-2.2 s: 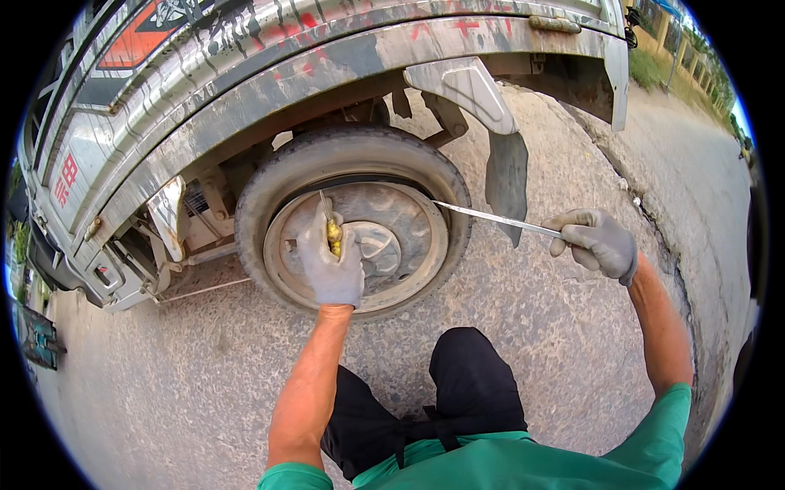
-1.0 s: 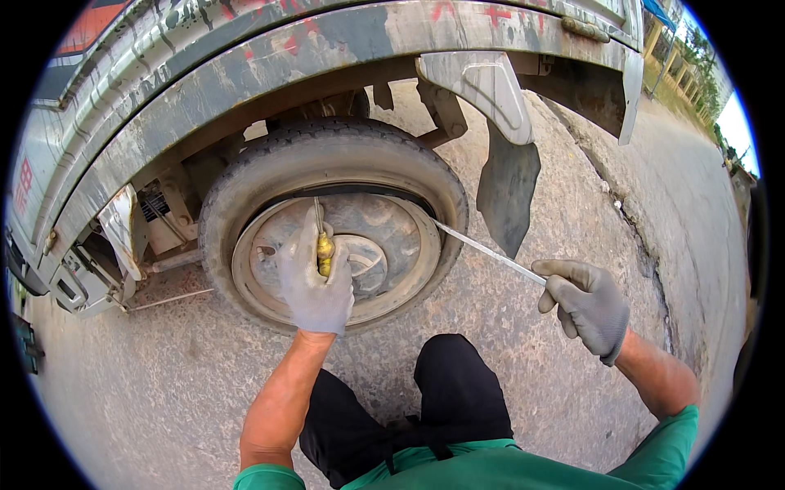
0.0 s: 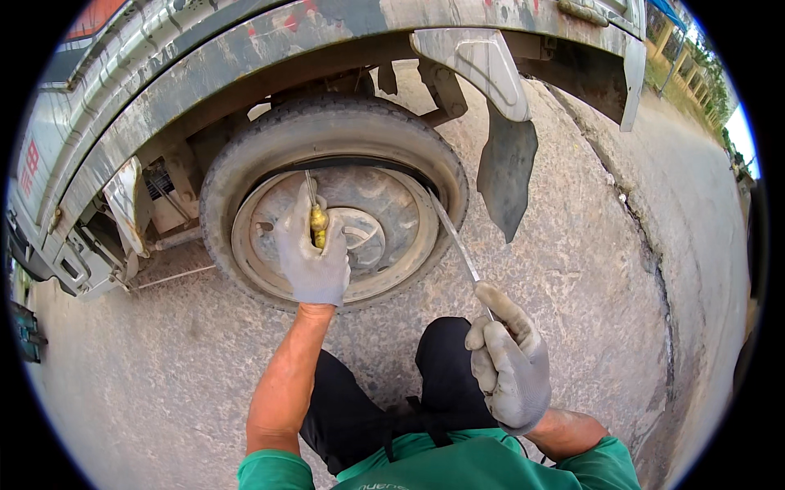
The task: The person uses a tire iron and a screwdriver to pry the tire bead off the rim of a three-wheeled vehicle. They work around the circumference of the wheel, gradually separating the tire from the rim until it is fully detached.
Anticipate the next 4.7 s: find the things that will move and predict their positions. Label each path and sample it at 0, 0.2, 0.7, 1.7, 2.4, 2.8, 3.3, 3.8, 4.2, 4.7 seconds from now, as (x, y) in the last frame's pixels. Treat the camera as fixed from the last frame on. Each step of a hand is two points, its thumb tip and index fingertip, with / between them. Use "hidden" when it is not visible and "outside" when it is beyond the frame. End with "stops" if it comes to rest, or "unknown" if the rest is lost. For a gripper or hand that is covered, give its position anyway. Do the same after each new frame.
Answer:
metal tire iron with red grip: (466, 260) (458, 271) (399, 244) (487, 299) (496, 302) (439, 228) (379, 163) (465, 226) (493, 207) (478, 136)
yellow-handled screwdriver: (316, 216) (316, 212) (314, 205) (294, 209) (285, 224) (291, 222) (284, 226) (293, 263) (318, 278) (318, 278)
wheel with dusty black tire and steel rim: (336, 214) (336, 214) (336, 214) (336, 214) (338, 217) (338, 216) (340, 216) (337, 212) (337, 240) (332, 221)
left hand: (336, 221)/(309, 187) (338, 218)/(311, 184) (332, 217)/(308, 186) (308, 224)/(284, 199) (297, 234)/(277, 207) (302, 237)/(282, 209) (296, 239)/(276, 213) (295, 273)/(276, 249) (297, 240)/(265, 197) (330, 147)/(311, 95)
right hand: (492, 326)/(482, 294) (464, 341)/(450, 315) (369, 295)/(362, 283) (502, 354)/(507, 317) (508, 353)/(505, 327) (479, 291)/(474, 267) (433, 206)/(438, 194) (502, 279)/(494, 253) (547, 258)/(529, 220) (559, 140)/(530, 133)

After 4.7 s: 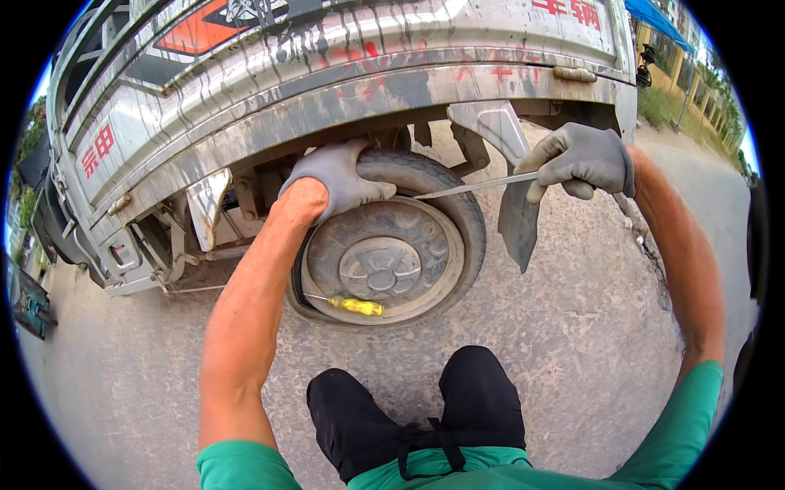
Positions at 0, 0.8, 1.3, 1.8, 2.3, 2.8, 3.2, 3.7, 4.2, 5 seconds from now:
metal tire iron with red grip: (493, 184) (463, 165) (457, 193) (442, 228) (402, 264) (454, 259) (482, 333) (510, 290) (517, 229) (503, 250)
wheel with dusty black tire and steel rim: (381, 246) (381, 247) (380, 249) (397, 254) (392, 256) (383, 249) (374, 250) (390, 256) (391, 251) (395, 249)
left hand: (385, 188)/(371, 147) (388, 189)/(368, 142) (397, 188)/(371, 147) (384, 172)/(356, 146) (348, 167)/(333, 146) (308, 177)/(301, 163) (299, 185)/(291, 173) (357, 174)/(333, 151) stops
right hand: (550, 183)/(532, 180) (507, 153)/(496, 149) (479, 207)/(478, 203) (447, 275)/(428, 276) (410, 327)/(405, 318) (490, 302)/(487, 300) (500, 374)/(494, 353) (538, 332)/(529, 304) (561, 245)/(538, 231) (527, 281)/(514, 255)

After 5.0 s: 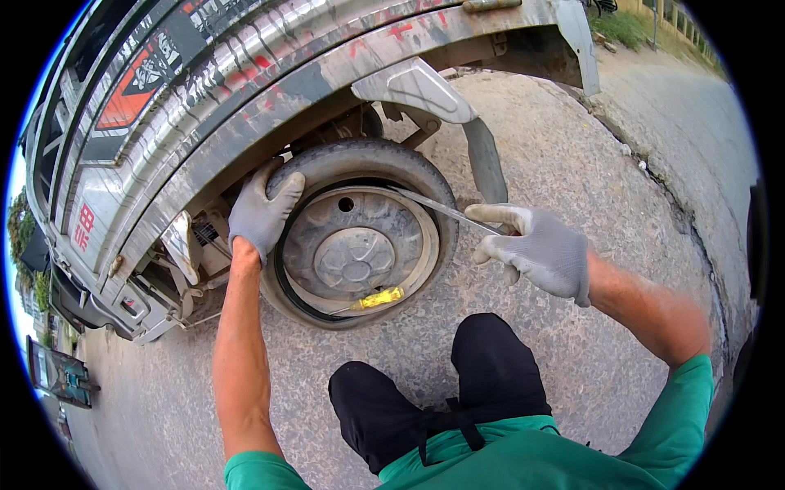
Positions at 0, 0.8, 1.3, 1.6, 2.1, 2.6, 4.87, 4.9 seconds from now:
metal tire iron with red grip: (459, 216) (448, 232) (415, 258) (409, 242) (494, 289) (484, 281) stops
left hand: (301, 179)/(277, 161) (302, 178)/(276, 160) (304, 185)/(276, 161) (308, 188)/(281, 160) (308, 190)/(279, 165) (281, 204)/(259, 187) (274, 211)/(252, 195) (274, 211)/(252, 195)
right hand: (491, 244)/(476, 217) (465, 279)/(454, 264) (414, 320)/(407, 302) (421, 297)/(412, 284) (523, 334)/(512, 325) (511, 321)/(503, 292) (512, 314)/(499, 308) (513, 311)/(499, 306)

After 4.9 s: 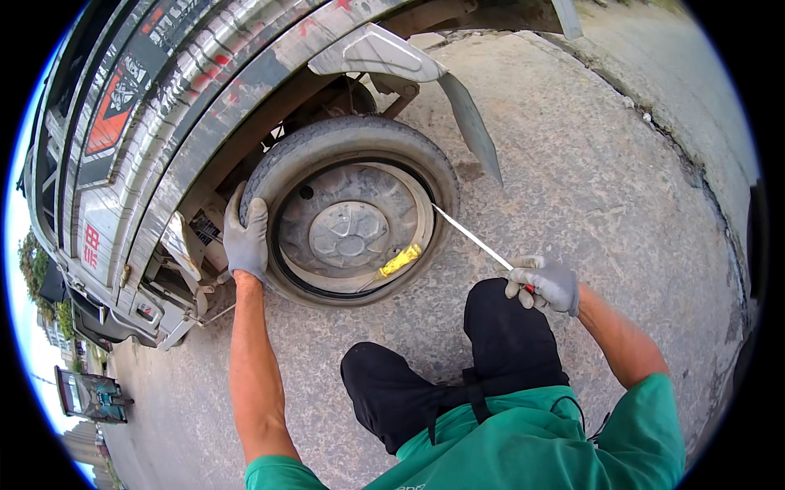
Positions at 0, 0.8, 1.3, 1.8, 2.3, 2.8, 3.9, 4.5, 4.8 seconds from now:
metal tire iron with red grip: (483, 246) (451, 251) (425, 254) (449, 335) (446, 342) stops
yellow-handled screwdriver: (391, 267) (391, 267) (391, 267) (391, 267) (391, 267) (383, 273) (452, 316) (468, 279) (468, 276)
left hand: (261, 197)/(241, 186) (264, 202)/(241, 188) (256, 205)/(239, 194) (251, 233)/(243, 224) (265, 271)/(278, 248) (291, 288)/(306, 262) (283, 291)/(294, 263) (280, 294)/(285, 272) (277, 295)/(283, 269)
right hand: (517, 273)/(503, 269) (456, 286)/(438, 288) (411, 283)/(407, 287) (442, 354)/(450, 355) (452, 354)/(453, 345) (425, 257)/(406, 244) (479, 313)/(477, 301) (493, 283)/(490, 258) (491, 284)/(487, 262)

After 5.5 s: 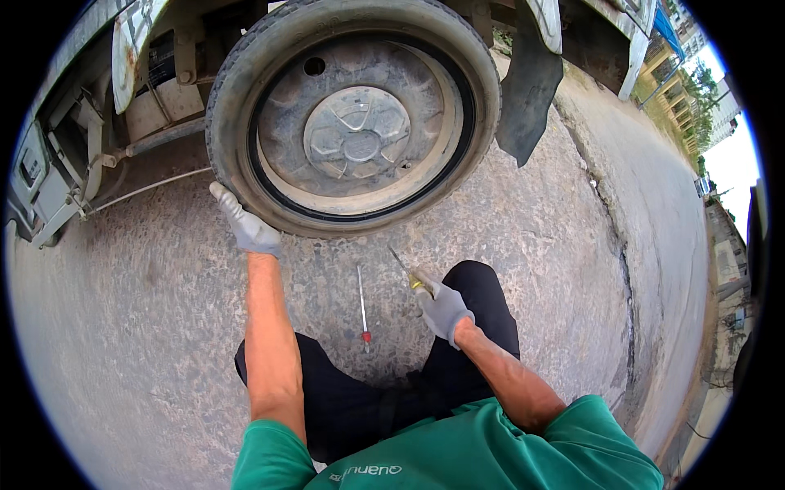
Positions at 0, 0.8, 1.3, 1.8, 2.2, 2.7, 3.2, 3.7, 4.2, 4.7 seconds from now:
yellow-handled screwdriver: (415, 281) (418, 260) (390, 306) (387, 330) (387, 328) (384, 329) (385, 331) (387, 332) (387, 297) (387, 297)
wheel with dusty black tire and steel rim: (353, 118) (346, 121) (352, 120) (355, 119) (352, 117) (358, 116) (353, 118) (349, 117) (343, 131) (351, 125)
left hand: (210, 191)/(226, 165) (200, 197)/(219, 164) (205, 190)/(227, 159) (219, 183)/(244, 157) (222, 184)/(249, 160) (233, 180)/(256, 159) (223, 181)/(250, 157) (225, 175)/(253, 155) (234, 165)/(263, 148) (230, 164)/(257, 146)
right hand: (421, 289)/(417, 272) (418, 275)/(420, 257) (397, 316)/(390, 297) (385, 339)/(382, 326) (386, 338)/(384, 325) (385, 340)/(381, 329) (383, 345)/(380, 329) (386, 347)/(381, 332) (369, 290)/(367, 283) (414, 181)/(397, 178)

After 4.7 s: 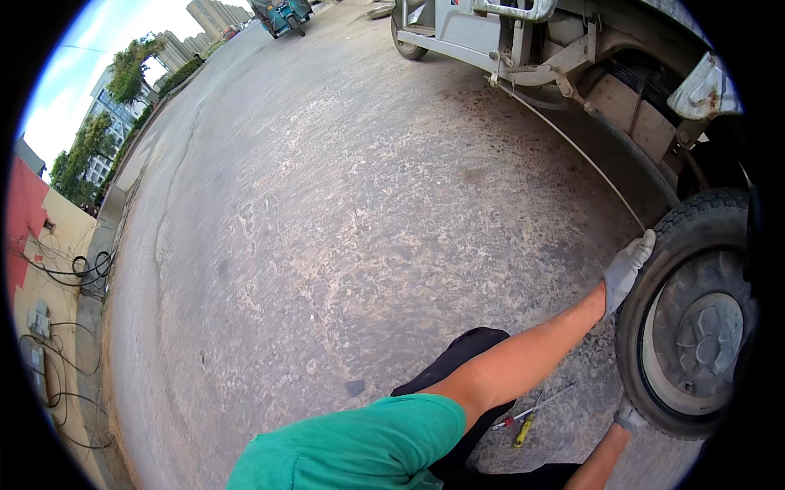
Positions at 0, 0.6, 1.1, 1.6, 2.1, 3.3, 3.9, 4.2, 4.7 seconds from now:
left hand: (654, 233)/(665, 245) (643, 217)/(666, 234) (638, 222)/(646, 218) (633, 217)/(639, 205) (635, 211)/(643, 205) (639, 209)/(641, 201) (632, 211)/(639, 208) (638, 215)/(642, 206) (643, 208)/(644, 196)
right hand: (660, 397)/(658, 380) (651, 390)/(650, 370) (653, 404)/(657, 374) (691, 439)/(700, 409) (690, 433)/(700, 408) (697, 431)/(706, 405) (690, 433)/(698, 406) (687, 433)/(697, 408) (676, 427)/(685, 400)

